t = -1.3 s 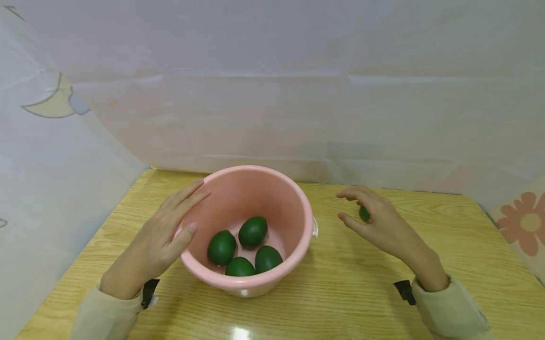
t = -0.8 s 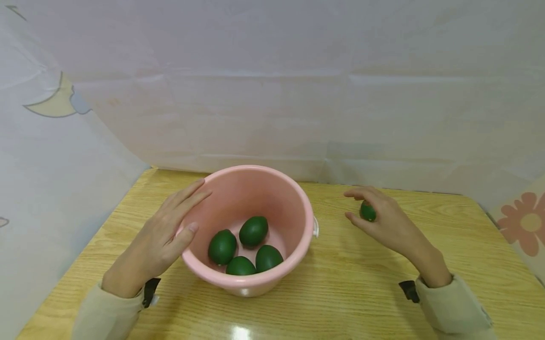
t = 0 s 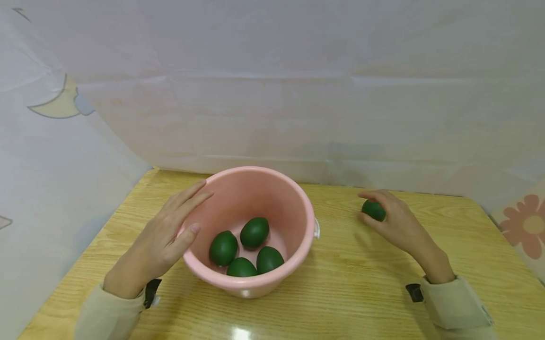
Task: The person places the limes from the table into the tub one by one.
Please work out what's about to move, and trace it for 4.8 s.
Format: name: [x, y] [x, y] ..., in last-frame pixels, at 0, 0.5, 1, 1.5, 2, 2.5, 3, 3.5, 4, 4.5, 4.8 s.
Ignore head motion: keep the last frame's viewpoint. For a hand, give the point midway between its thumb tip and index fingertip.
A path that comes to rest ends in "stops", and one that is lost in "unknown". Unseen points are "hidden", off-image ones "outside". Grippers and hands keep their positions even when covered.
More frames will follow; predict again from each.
dark green lime: [374, 211] [374, 211] [374, 211] [374, 210] [373, 210] [370, 213] [370, 216] [369, 217] [365, 213] [359, 211] [356, 210]
right hand: [364, 205] [371, 205] [374, 205] [374, 207] [373, 210] [370, 216] [369, 219] [369, 220] [366, 214] [360, 214] [356, 213]

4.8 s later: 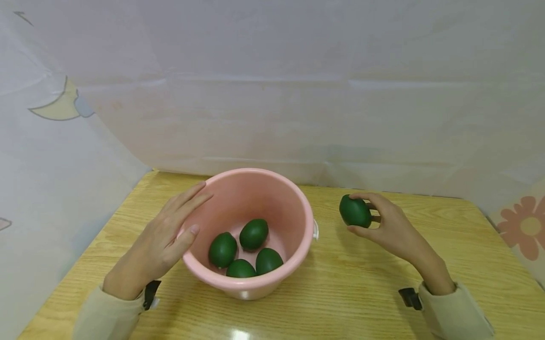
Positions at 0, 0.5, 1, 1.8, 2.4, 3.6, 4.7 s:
dark green lime: [355, 212] [351, 209] [344, 201] [323, 194] [300, 197] [272, 207] [266, 224]
right hand: [355, 214] [351, 213] [346, 207] [324, 202] [299, 206] [271, 215] [265, 231]

